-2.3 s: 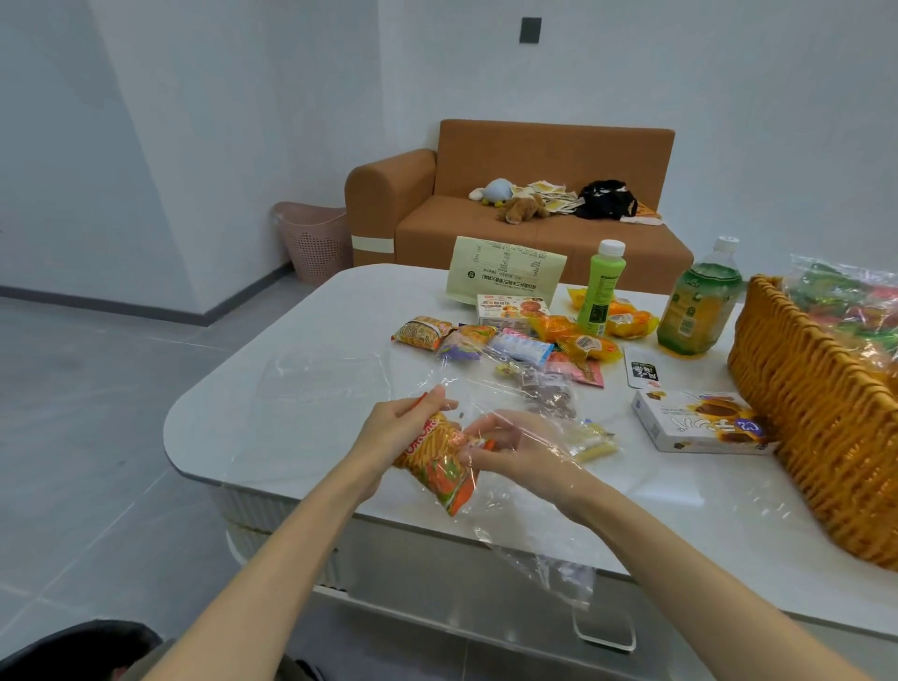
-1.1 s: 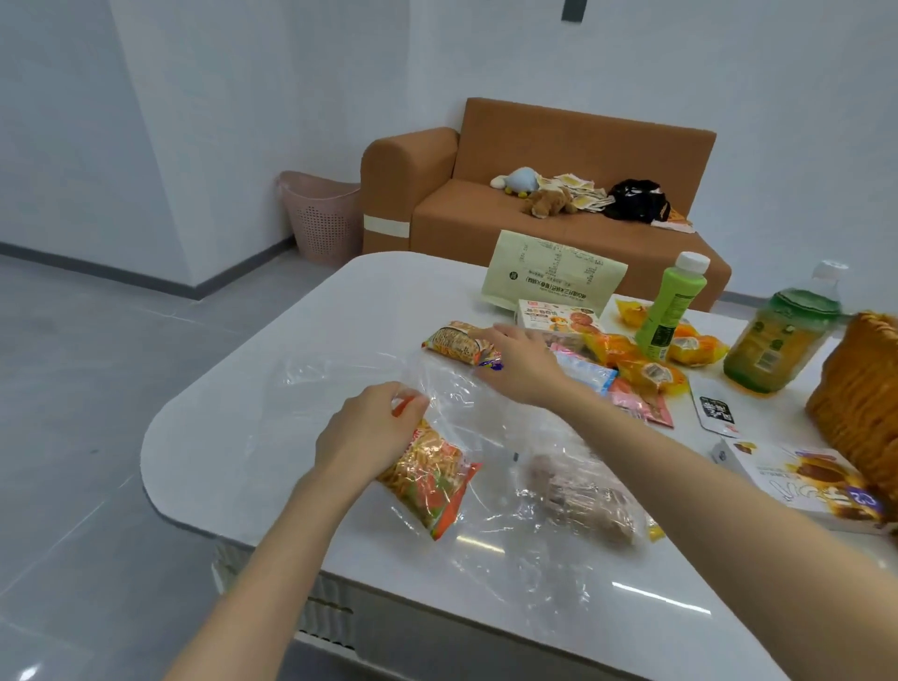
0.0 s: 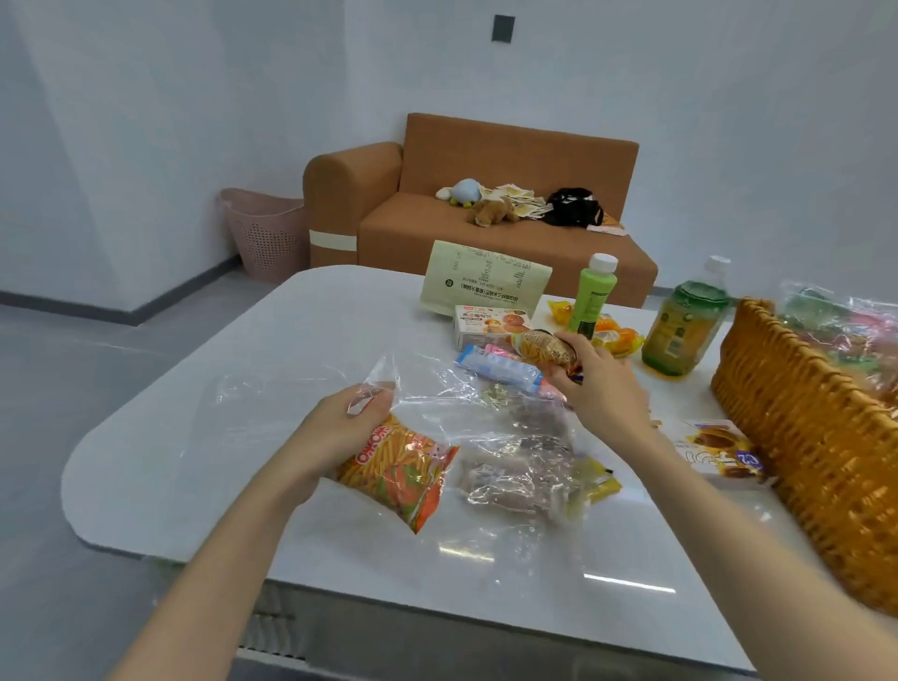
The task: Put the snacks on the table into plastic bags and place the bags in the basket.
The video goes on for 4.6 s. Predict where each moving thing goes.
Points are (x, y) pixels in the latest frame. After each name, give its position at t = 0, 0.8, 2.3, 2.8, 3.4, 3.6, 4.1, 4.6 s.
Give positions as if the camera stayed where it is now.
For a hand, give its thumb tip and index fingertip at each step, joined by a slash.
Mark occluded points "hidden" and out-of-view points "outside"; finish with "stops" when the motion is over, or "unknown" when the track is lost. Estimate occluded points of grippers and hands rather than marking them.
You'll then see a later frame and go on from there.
clear plastic bag: (456, 463) (442, 443) (602, 495) (598, 500) (592, 485) (570, 548) (542, 543) (479, 545)
orange snack packet: (398, 469) (402, 471) (525, 551) (532, 554) (533, 538) (499, 569) (470, 563) (400, 562)
orange snack packet: (540, 350) (668, 405) (558, 458) (547, 461) (558, 448) (527, 489) (503, 487) (440, 491)
orange snack packet with blue ends: (572, 372) (838, 554) (838, 554) (838, 554) (838, 554) (838, 554) (838, 554) (689, 493)
left hand: (391, 384)/(400, 378) (370, 387)/(362, 364) (548, 446)/(527, 408) (570, 452)/(540, 429) (540, 405)/(523, 382) (514, 409)/(524, 410) (473, 400)/(486, 401) (423, 405)/(430, 402)
right hand: (554, 364)/(558, 332) (710, 374)/(679, 400) (585, 460)/(572, 433) (573, 457)/(564, 422) (585, 456)/(579, 435) (556, 497)/(559, 473) (545, 517)/(529, 485) (655, 456)/(673, 437)

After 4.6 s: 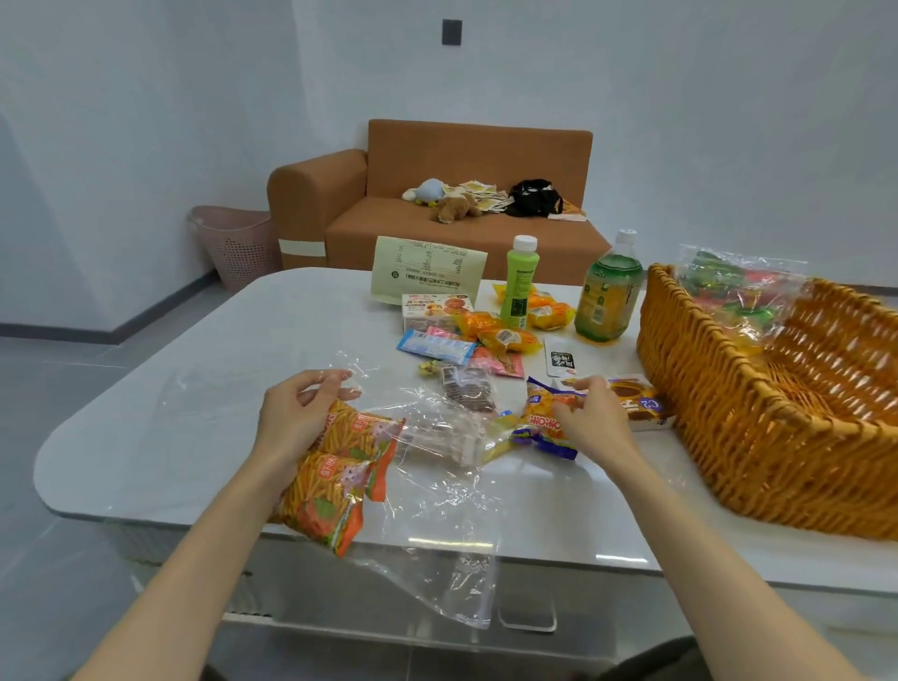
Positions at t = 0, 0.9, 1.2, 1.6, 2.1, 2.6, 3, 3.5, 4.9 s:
clear plastic bag: (393, 484) (361, 447) (376, 461) (398, 459) (411, 454) (424, 450) (425, 454) (424, 438) (425, 318)
orange snack packet: (323, 501) (301, 485) (313, 490) (341, 499) (382, 492) (391, 501) (395, 505) (399, 489) (451, 388)
orange snack packet: (358, 442) (320, 421) (340, 428) (363, 435) (387, 423) (391, 437) (393, 441) (396, 435) (396, 370)
orange snack packet with blue ends: (550, 418) (478, 445) (447, 424) (428, 423) (414, 390) (392, 383) (387, 385) (382, 376) (347, 340)
left hand: (336, 370)/(346, 369) (274, 368)/(291, 369) (308, 365)/(325, 369) (337, 369)/(361, 373) (381, 377)/(376, 369) (405, 403)/(385, 379) (414, 414)/(397, 386) (413, 400)/(399, 384) (367, 336)/(379, 347)
right hand: (553, 403)/(573, 386) (486, 450)/(487, 401) (448, 434)/(479, 390) (440, 405)/(433, 392) (430, 402)/(412, 390) (435, 391)/(441, 386) (436, 388)/(440, 391) (433, 378)/(435, 387) (458, 362)/(455, 356)

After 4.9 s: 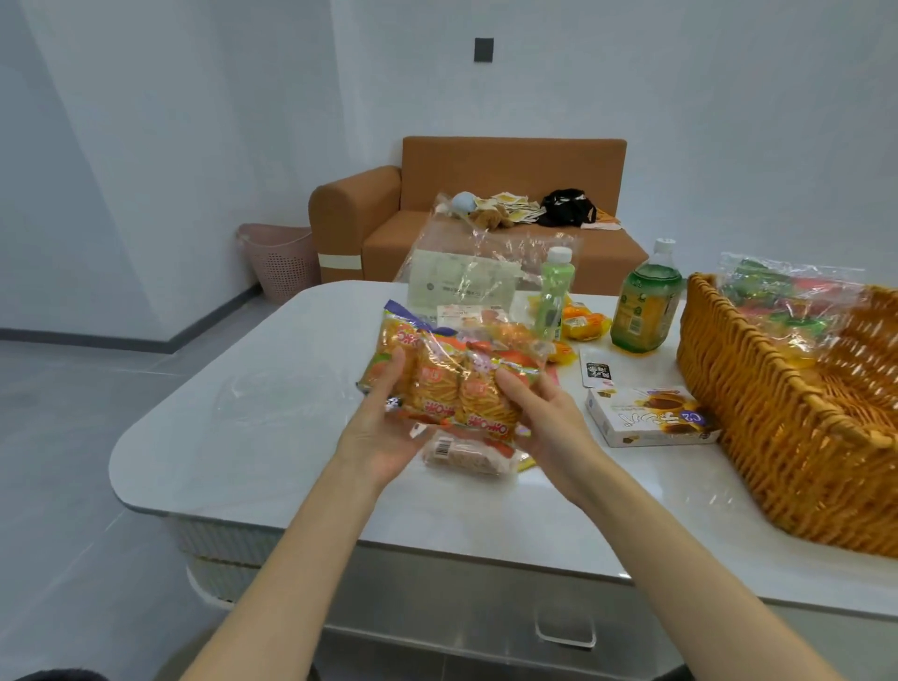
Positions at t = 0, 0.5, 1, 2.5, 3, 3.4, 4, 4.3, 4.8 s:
clear plastic bag: (470, 330) (494, 397) (494, 415) (362, 460) (370, 464) stops
orange snack packet: (491, 397) (529, 454) (529, 470) (309, 492) (289, 489) stops
orange snack packet: (438, 379) (476, 450) (471, 460) (325, 436) (310, 444) stops
orange snack packet with blue ends: (397, 351) (427, 441) (428, 449) (330, 400) (337, 405) stops
clear-wrapped brown cake: (467, 454) hidden hidden (454, 446) (500, 397) (607, 407) (625, 405) stops
clear packet of dark brown snacks: (499, 398) (499, 398) (499, 398) (499, 398) (499, 398) (499, 398) (500, 397) (499, 375) (421, 337)
left hand: (413, 347)/(420, 357) (461, 387)/(463, 396) (451, 382)/(457, 404) (324, 394)/(322, 426) (399, 406)/(372, 370) (464, 444)/(447, 385) (433, 443)/(445, 396) (450, 396)/(441, 374) (414, 344)/(415, 344)
right hand: (498, 372)/(494, 366) (520, 409)/(519, 379) (522, 399)/(530, 417) (464, 474)/(467, 415) (503, 419)/(510, 382) (601, 415)/(604, 391) (501, 409)/(515, 379) (505, 392)/(517, 364) (478, 353)/(472, 336)

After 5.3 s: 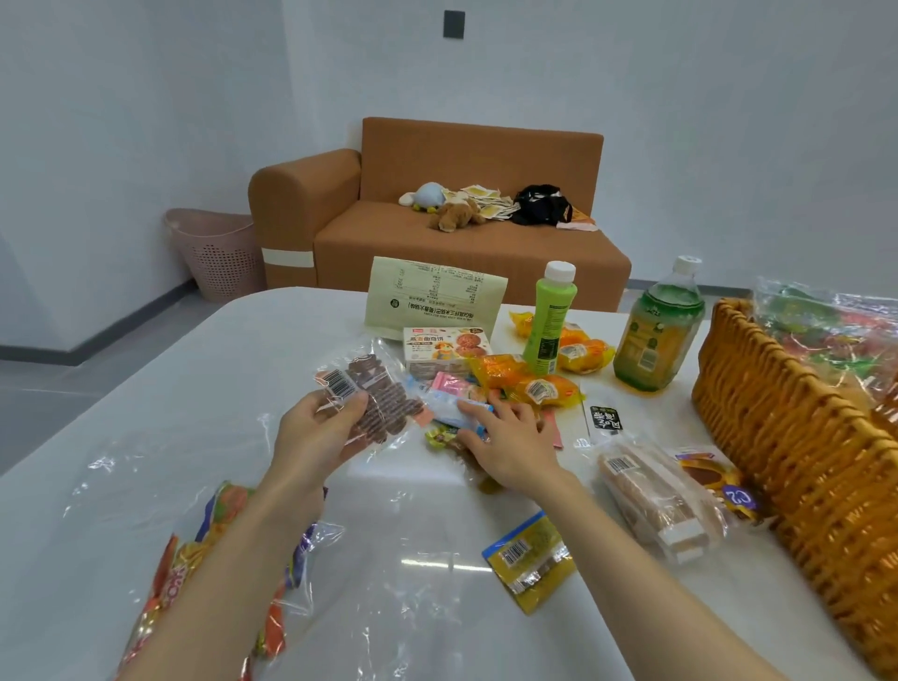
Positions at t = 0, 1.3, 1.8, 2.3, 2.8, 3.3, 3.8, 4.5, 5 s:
clear plastic bag: (330, 590) (330, 590) (330, 590) (330, 590) (330, 590) (248, 622) (287, 585) (306, 576) (313, 576)
orange snack packet: (168, 604) (168, 604) (168, 604) (168, 604) (168, 604) (168, 604) (215, 628) (231, 621) (234, 629)
orange snack packet: (203, 548) (203, 548) (203, 548) (203, 548) (203, 548) (203, 548) (254, 555) (269, 546) (282, 548)
orange snack packet with blue ends: (236, 508) (236, 508) (236, 508) (236, 508) (236, 508) (236, 508) (271, 523) (284, 504) (292, 500)
clear packet of dark brown snacks: (370, 395) (338, 403) (356, 409) (365, 461) (510, 583) (422, 620) (369, 665) hidden hidden
pink snack packets: (491, 404) (481, 453) (490, 466) (437, 475) (613, 588) (503, 581) (441, 584) (400, 586) (376, 584)
light blue stick packet: (452, 407) (389, 493) stops
left hand: (363, 394)/(362, 389) (331, 398)/(332, 391) (347, 409)/(348, 398) (373, 462)/(368, 450) (419, 603)/(359, 495) (387, 603)/(352, 493) (226, 551)/(204, 498) (238, 567)/(216, 506) (241, 571)/(223, 511)
right hand: (461, 426)/(461, 397) (487, 442)/(504, 447) (475, 475)/(504, 459) (426, 453)/(424, 456) (557, 535)/(547, 524) (470, 571)/(470, 578) (438, 596)/(427, 587) (426, 598)/(420, 607) (393, 606)/(392, 594)

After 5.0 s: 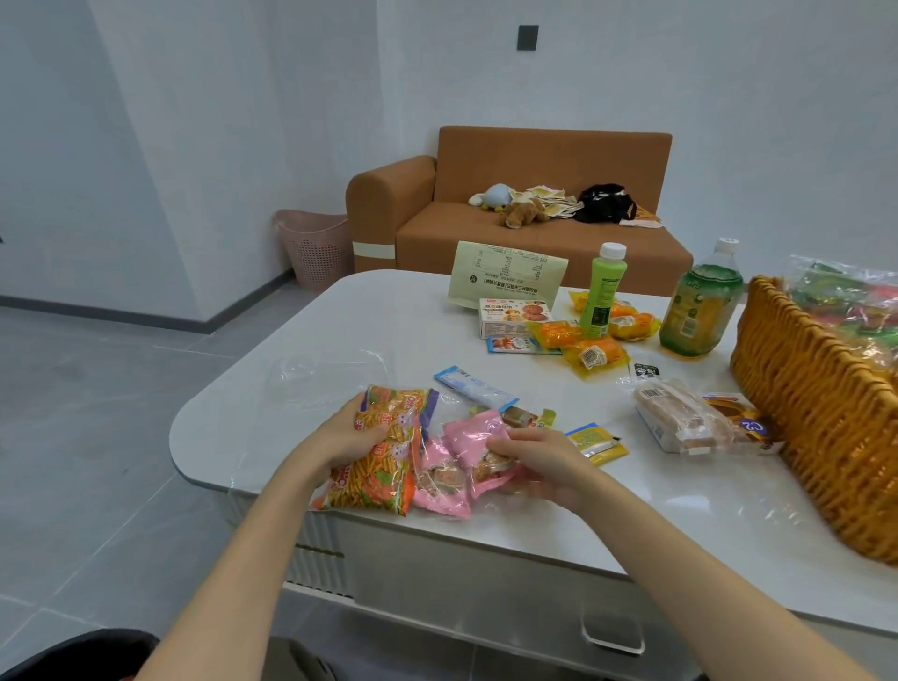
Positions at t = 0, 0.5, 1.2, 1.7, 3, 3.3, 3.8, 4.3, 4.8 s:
clear plastic bag: (417, 456) (419, 459) (418, 476) (441, 497) stops
orange snack packet: (365, 484) (364, 486) (366, 496) (352, 444) stops
orange snack packet: (393, 441) (391, 439) (393, 434) (387, 410) stops
pink snack packets: (463, 461) (458, 457) (433, 485) (438, 501) stops
light blue stick packet: (474, 389) (474, 389) (474, 389) (474, 389) (522, 383) (519, 385) (506, 390) (479, 380) (479, 380)
brown snack in yellow-green wrapper: (521, 417) (521, 417) (521, 417) (521, 417) (521, 417) (521, 417) (517, 415) (525, 410) (546, 391)
orange snack in yellow wrapper: (554, 334) (554, 334) (554, 334) (554, 334) (547, 333) (550, 339) (595, 359) stops
orange snack in yellow wrapper: (595, 357) (595, 357) (595, 357) (595, 357) (617, 351) (610, 350) (634, 371) stops
left hand: (389, 419)/(371, 392) (387, 423)/(370, 395) (430, 442)/(361, 391) (500, 446)/(470, 394) (508, 372)/(513, 352) (516, 390)/(522, 372) (497, 391)/(494, 370) (523, 418)/(520, 395) (549, 418)/(541, 366)
right hand: (483, 448)/(481, 445) (479, 444)/(479, 449) (460, 489)/(465, 475) (578, 429)/(547, 412) (552, 342)/(548, 315) (538, 353)/(540, 332) (523, 345)/(525, 341) (553, 393)/(534, 377) (597, 464)/(592, 431)

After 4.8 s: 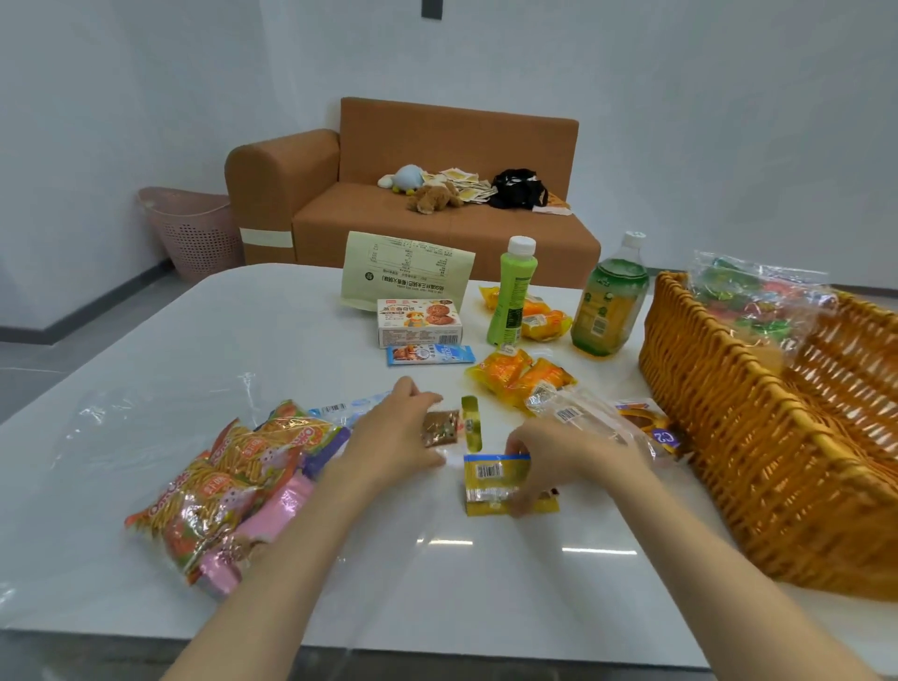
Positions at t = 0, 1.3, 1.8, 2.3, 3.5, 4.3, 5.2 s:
clear plastic bag: (281, 506) (281, 506) (281, 506) (230, 509) (296, 518) (305, 509) (308, 510)
brown snack in yellow-green wrapper: (443, 427) (544, 521) (515, 540) (415, 521) (382, 504) (366, 499) (345, 485)
yellow sachet with blue edge: (505, 483) (554, 541) (518, 550) (420, 536) (375, 514) stops
left hand: (451, 454)/(442, 388) (552, 560)/(532, 474) (362, 552)/(363, 438) (333, 513)/(324, 521) (318, 472)/(313, 421) (322, 467)/(303, 420) (317, 469)/(302, 422)
right hand: (506, 507)/(502, 461) (538, 508)/(551, 510) (530, 526)/(529, 517) (434, 521)/(441, 507) (382, 519)/(430, 498) (380, 520)/(409, 474) (399, 527)/(376, 499)

